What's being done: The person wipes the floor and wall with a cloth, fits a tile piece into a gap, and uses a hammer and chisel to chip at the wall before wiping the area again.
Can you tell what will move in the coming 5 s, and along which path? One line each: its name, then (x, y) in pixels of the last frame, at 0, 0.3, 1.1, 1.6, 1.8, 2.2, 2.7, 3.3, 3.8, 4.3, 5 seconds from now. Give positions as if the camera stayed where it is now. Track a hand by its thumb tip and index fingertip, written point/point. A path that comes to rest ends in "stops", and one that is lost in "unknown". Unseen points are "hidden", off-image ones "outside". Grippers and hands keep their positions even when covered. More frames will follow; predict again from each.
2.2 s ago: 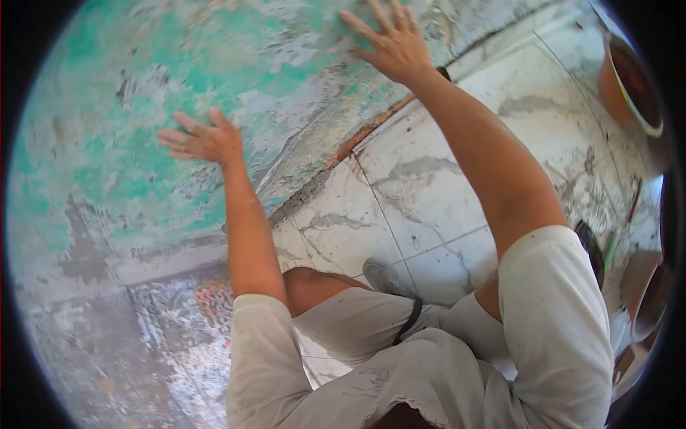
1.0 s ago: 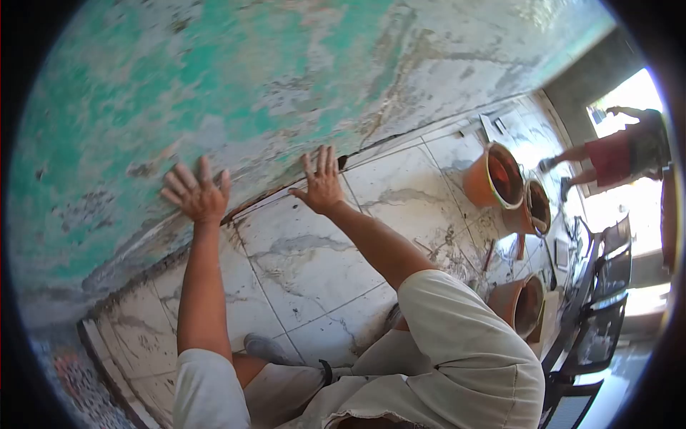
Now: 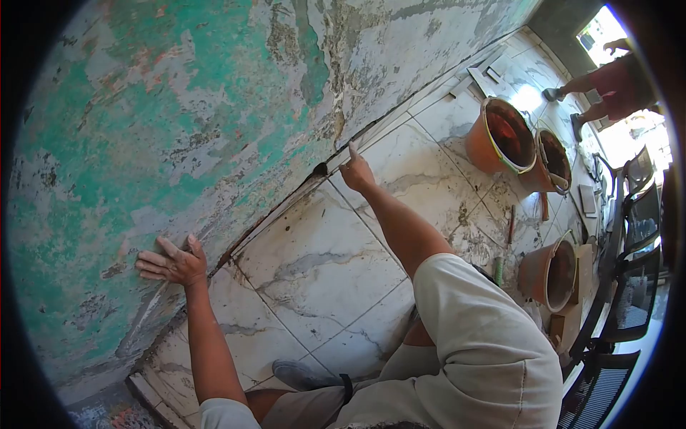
right hand: (342, 167)/(352, 144) (334, 172)/(342, 150) (348, 153)/(351, 153) (359, 136)/(361, 134) (355, 143)/(357, 136) (356, 153)/(356, 139) (355, 151)/(359, 135) (347, 160)/(350, 150) (360, 122)/(362, 126) (320, 136)/(345, 127) (323, 188)/(331, 166)

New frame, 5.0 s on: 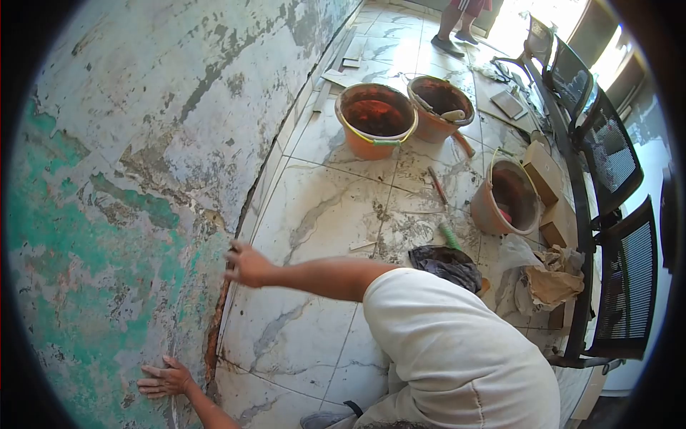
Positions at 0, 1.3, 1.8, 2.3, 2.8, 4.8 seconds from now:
orange bucket with yellow handle: (376, 120) (352, 166) (315, 295) (313, 282) (379, 155) (443, 172)
right hand: (226, 276)/(226, 254) (388, 181)/(388, 184) (361, 284)/(356, 276) (360, 266)/(354, 261) (408, 176)/(410, 178) (331, 130)/(342, 124)

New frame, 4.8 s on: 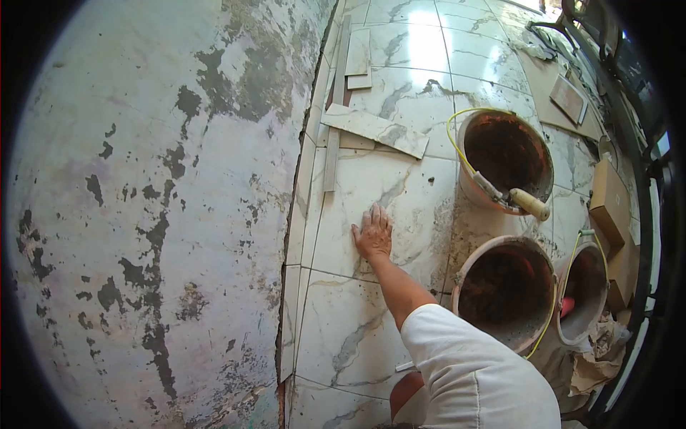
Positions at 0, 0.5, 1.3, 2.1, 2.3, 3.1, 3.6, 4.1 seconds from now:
long tile strip with brown back: (358, 51) (358, 51) (358, 51) (357, 54) (361, 56) (340, 125) (338, 267) (369, 414)
left hand: outside/(177, 426) (342, 247)/(324, 235) (342, 241)/(323, 231) (345, 242)/(325, 231) (344, 240)/(325, 231) (342, 245)/(325, 234) (353, 286)/(338, 270) outside
right hand: (354, 227)/(367, 212) (354, 225)/(365, 209) (352, 84)/(356, 73) (350, 74)/(366, 62) (356, 81)/(377, 66) (312, 210)/(338, 181) (369, 366)/(409, 330) (430, 427)/(412, 417)

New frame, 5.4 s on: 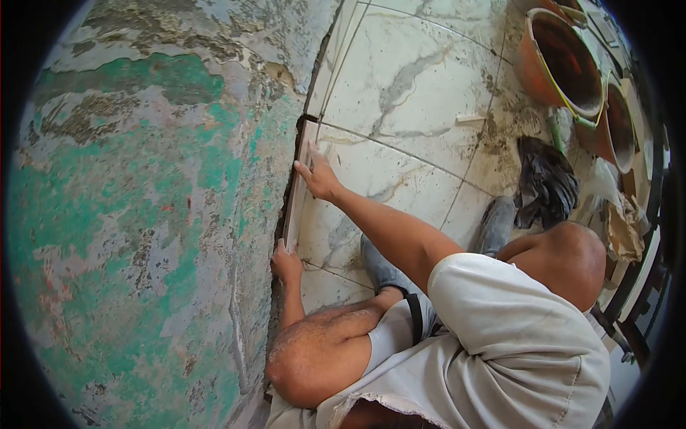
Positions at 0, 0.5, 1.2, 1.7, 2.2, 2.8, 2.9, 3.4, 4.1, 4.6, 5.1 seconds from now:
long tile strip with brown back: (299, 184) (297, 196) (296, 193) (302, 197) stops
left hand: (294, 242)/(283, 239) (286, 261)/(288, 260) (286, 253)/(290, 253) (284, 252)/(289, 253) stops

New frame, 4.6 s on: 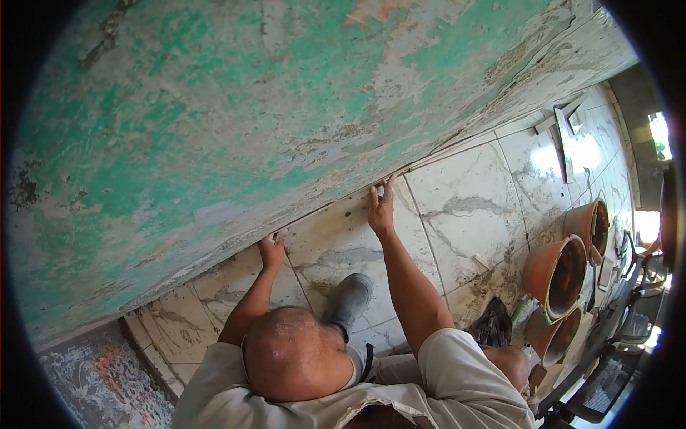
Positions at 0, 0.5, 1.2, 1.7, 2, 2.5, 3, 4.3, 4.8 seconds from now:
long tile strip with brown back: (334, 203) (334, 203) (334, 197) (369, 225) (458, 265) (462, 301) (471, 283) stops
left hand: (282, 229)/(280, 226) (281, 229)/(279, 227) (285, 233)/(285, 231) (317, 271)/(323, 261) (394, 298)/(406, 286) (393, 266)/(400, 256) outside (485, 342)/(486, 336) (505, 313)/(510, 305)
right hand: (372, 187)/(395, 174) (372, 188)/(394, 174) (380, 194)/(394, 189) (399, 233)/(402, 228) (479, 271)/(486, 265) (481, 307)/(491, 301) (478, 361)/(487, 346) (526, 320)/(523, 318) (552, 367)/(543, 368)

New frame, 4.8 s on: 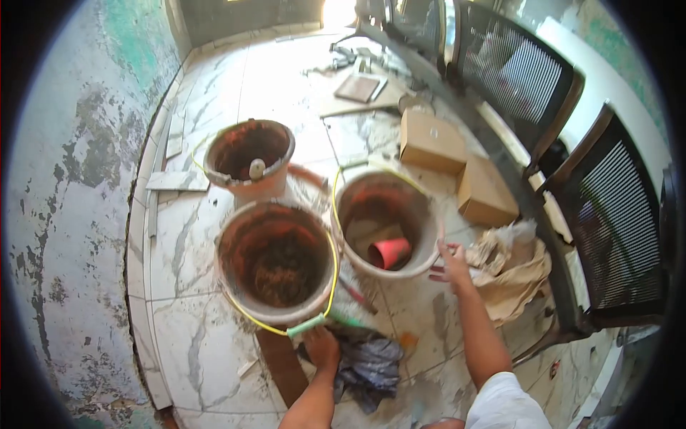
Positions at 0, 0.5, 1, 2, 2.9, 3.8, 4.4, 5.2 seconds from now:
dusty bucket containing a red cup: (386, 222) (394, 224) (431, 223) stops
claw hammer with orange handle: (308, 177) (308, 177) (308, 177) (308, 177) (329, 203) (426, 343) (474, 404) outside
red chisel: (359, 297) (359, 297) (359, 297) (359, 297) (359, 297) (359, 297) (383, 309) outside
left hand: (327, 331)/(317, 324) (329, 328)/(318, 319) (329, 329)/(317, 321) (329, 328)/(319, 321) (327, 328)/(317, 316) (339, 325)/(326, 319) (377, 308)/(367, 309) outside
right hand: (440, 241)/(444, 248) (439, 230)/(443, 230) (467, 239)/(474, 239) (333, 183)/(339, 177) (335, 235)/(348, 229) (442, 389)/(449, 374) (462, 422)/(465, 420) outside

